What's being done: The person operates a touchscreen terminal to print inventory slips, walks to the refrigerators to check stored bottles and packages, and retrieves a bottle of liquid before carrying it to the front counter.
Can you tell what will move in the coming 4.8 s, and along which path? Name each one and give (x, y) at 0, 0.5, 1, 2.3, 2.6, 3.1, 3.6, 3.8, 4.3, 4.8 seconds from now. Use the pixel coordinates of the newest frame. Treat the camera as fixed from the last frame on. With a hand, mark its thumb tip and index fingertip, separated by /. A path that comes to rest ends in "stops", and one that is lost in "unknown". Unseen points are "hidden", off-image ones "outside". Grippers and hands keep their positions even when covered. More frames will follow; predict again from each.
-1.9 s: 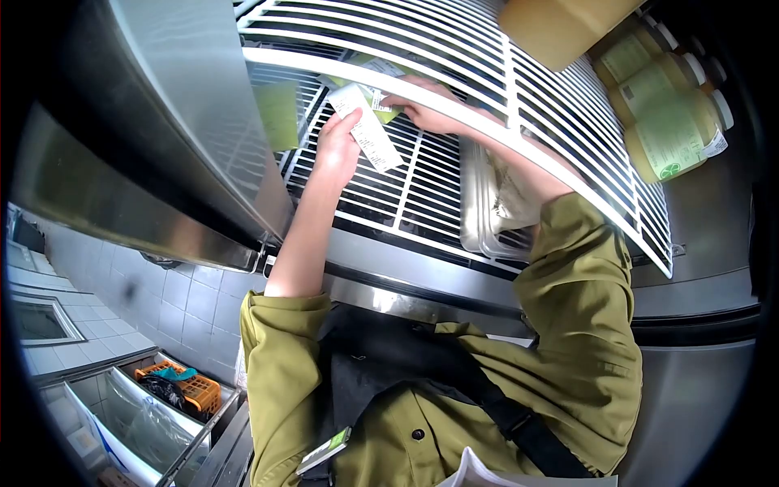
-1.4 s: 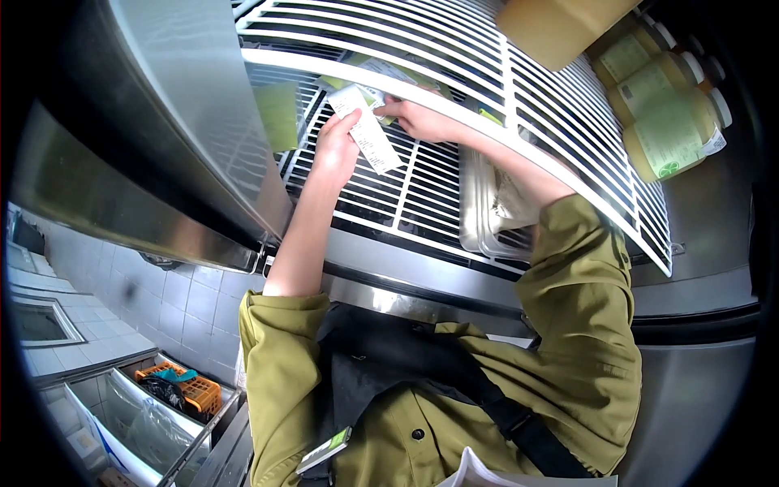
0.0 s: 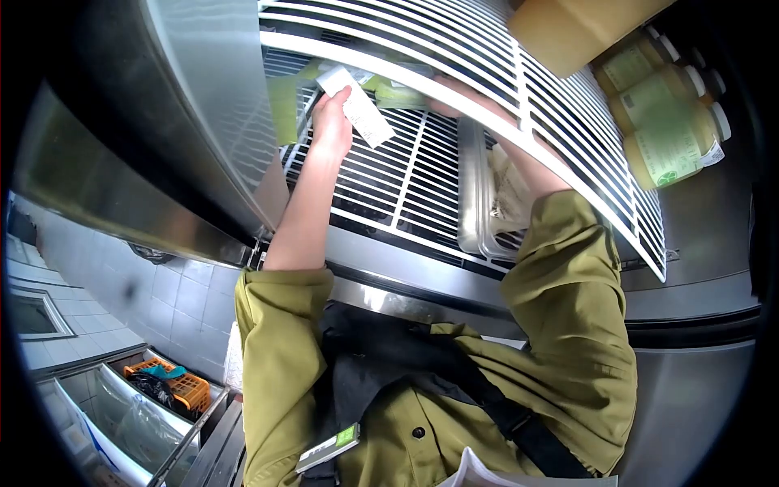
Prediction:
white strip of printed labels: (357, 107) (374, 119) (386, 146) (372, 164) (377, 176) (401, 169) hidden hidden hidden hidden
green pouch with white label: (399, 88) (403, 86) (408, 85) (408, 85) (408, 85) (408, 85) (408, 85) (419, 75) (409, 80) (409, 78)
small white sticker: hidden hidden hidden hidden hidden hidden (416, 138) (414, 139) (404, 132) (395, 119)
left hand: (348, 87)/(350, 80) (378, 114)/(381, 111) (390, 145)/(397, 135) (368, 137)/(359, 123) (381, 166)/(357, 118) (389, 173)/(391, 131) (377, 86)/(382, 81) (381, 79)/(388, 75) (382, 87)/(383, 82) (385, 74)/(388, 78)
right hand: (426, 73)/(424, 65) (387, 107)/(385, 96) (404, 116)/(403, 122) (387, 158)/(386, 140) (400, 160)/(393, 154) (427, 129)/(422, 137) (425, 125)/(426, 129) (420, 126)/(417, 126) (410, 122)/(413, 124) (411, 118)/(410, 117)

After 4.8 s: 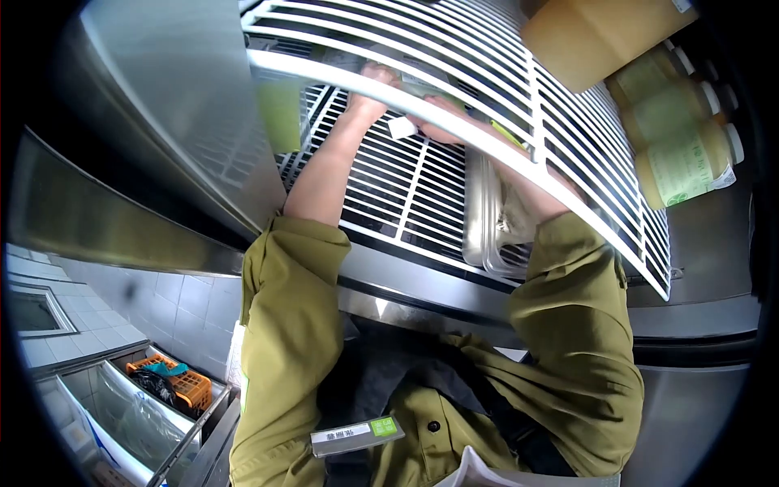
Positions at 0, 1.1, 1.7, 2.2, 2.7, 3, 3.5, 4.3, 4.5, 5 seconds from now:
white strip of printed labels: hidden hidden hidden (390, 174) (460, 313) (472, 335) (542, 348) (671, 387) (694, 342) (729, 271)
small white sticker: hidden hidden hidden hidden (463, 323) (478, 349) (524, 372) hidden hidden hidden
left hand: (392, 80)/(394, 84) (394, 75)/(397, 75) (392, 75)/(391, 77) (399, 176)/(381, 133) (462, 351)/(413, 255) (464, 359)/(419, 264) (499, 396)/(502, 296) (638, 426)/(736, 295) (685, 363)/(729, 276) (728, 285)/(747, 224)
right hand: (417, 125)/(417, 124) (404, 115)/(413, 115) (396, 116)/(415, 112) (438, 201)/(448, 188) (483, 331)/(500, 323) (498, 358)/(516, 342) (543, 383)/(548, 365) unknown

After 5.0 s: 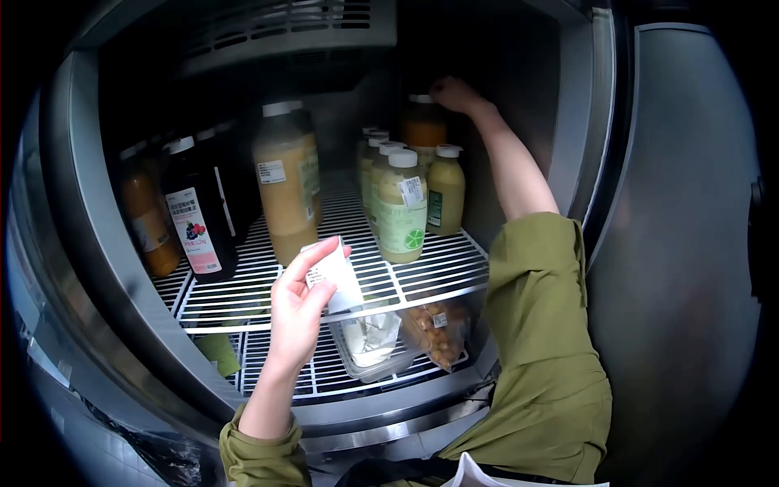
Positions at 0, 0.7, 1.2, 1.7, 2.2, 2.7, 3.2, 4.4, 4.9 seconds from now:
white strip of printed labels: (333, 275) (306, 283) (326, 238) (345, 198) (318, 240) (328, 201) (279, 216) (271, 287) (265, 396)
left hand: (336, 281)/(335, 239) (271, 282)/(318, 251) (253, 250)/(333, 240) (239, 225)/(320, 211) (261, 219)/(329, 212) (264, 217)/(331, 208) (277, 238)/(281, 217) (250, 277)/(242, 283) (269, 387)/(264, 380)
right hand: (431, 87)/(431, 85) (329, 291)/(319, 270) (335, 279)/(324, 255) (325, 254)/(317, 235) (335, 244)/(322, 224) (327, 248)/(322, 231) (415, 69)/(416, 63) (420, 84)/(421, 80) (384, 75)/(398, 67)

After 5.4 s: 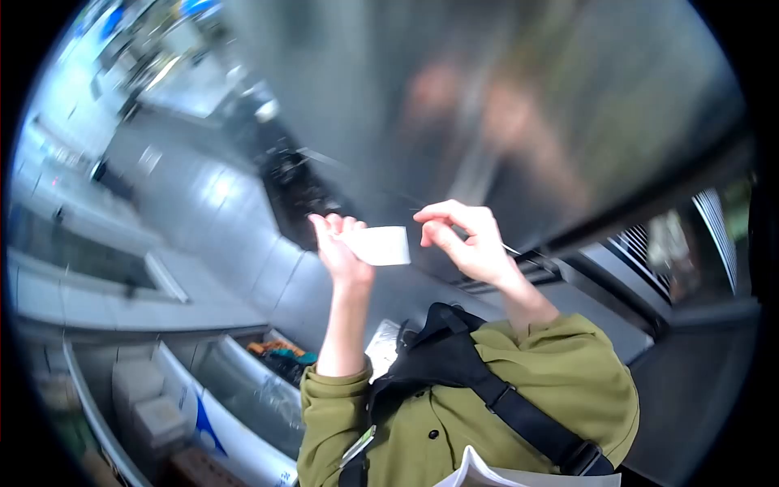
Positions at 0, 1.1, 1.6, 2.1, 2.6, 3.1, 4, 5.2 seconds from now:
white strip of printed labels: (376, 246) hidden hidden hidden (100, 129) (125, 132) hidden hidden
left hand: (309, 215)/(334, 233) (103, 205)/(108, 197) (108, 145)/(109, 147) (102, 131)/(106, 131) (97, 131)/(102, 131) (100, 182)/(101, 183) (109, 151)/(110, 151) (166, 131)/(167, 133)
right hand: (424, 238)/(417, 222) (105, 203)/(102, 201) (107, 144)/(107, 140) (99, 133)/(99, 130) (99, 128)/(99, 128) (125, 130)/(126, 130) (134, 136)/(137, 136) (167, 121)/(171, 116)

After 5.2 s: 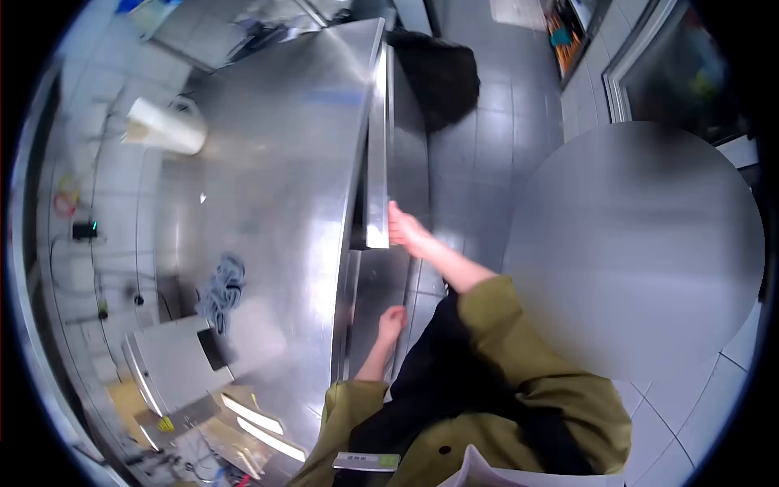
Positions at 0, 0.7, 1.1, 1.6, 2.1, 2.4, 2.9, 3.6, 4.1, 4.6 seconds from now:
steel undercounter refrigerator door: (380, 146) (471, 65) (468, 75) (462, 112) hidden hidden hidden hidden hidden hidden
yellow juice bottle with white cap: hidden (403, 113) (408, 128) (449, 324) (456, 480) outside outside outside outside outside
left hand: (401, 311)/(404, 309) (392, 121)/(383, 117) (412, 135)/(399, 125) (443, 328)/(427, 334) (460, 478)/(464, 473) outside outside outside outside outside
right hand: (393, 201)/(375, 221) (557, 53)/(558, 52) (561, 60)/(564, 63) (536, 131)/(548, 115) (438, 384)/(444, 378) (392, 440)/(395, 434) outside outside outside outside

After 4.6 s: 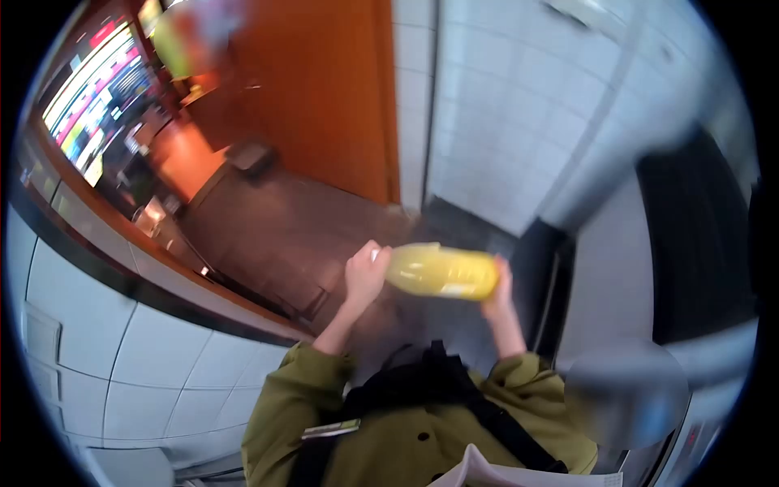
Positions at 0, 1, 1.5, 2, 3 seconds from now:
yellow juice bottle with white cap: (441, 272) (209, 101) (132, 137) (105, 189) (69, 304)
left hand: (388, 251)/(382, 257) (187, 109)/(186, 112) (122, 141)/(118, 145) (91, 182)/(90, 187) (58, 305)/(59, 309)
right hand: (499, 259)/(481, 255) (225, 80)/(218, 86) (137, 117)/(131, 126) (110, 180)/(108, 186) (71, 298)/(72, 301)

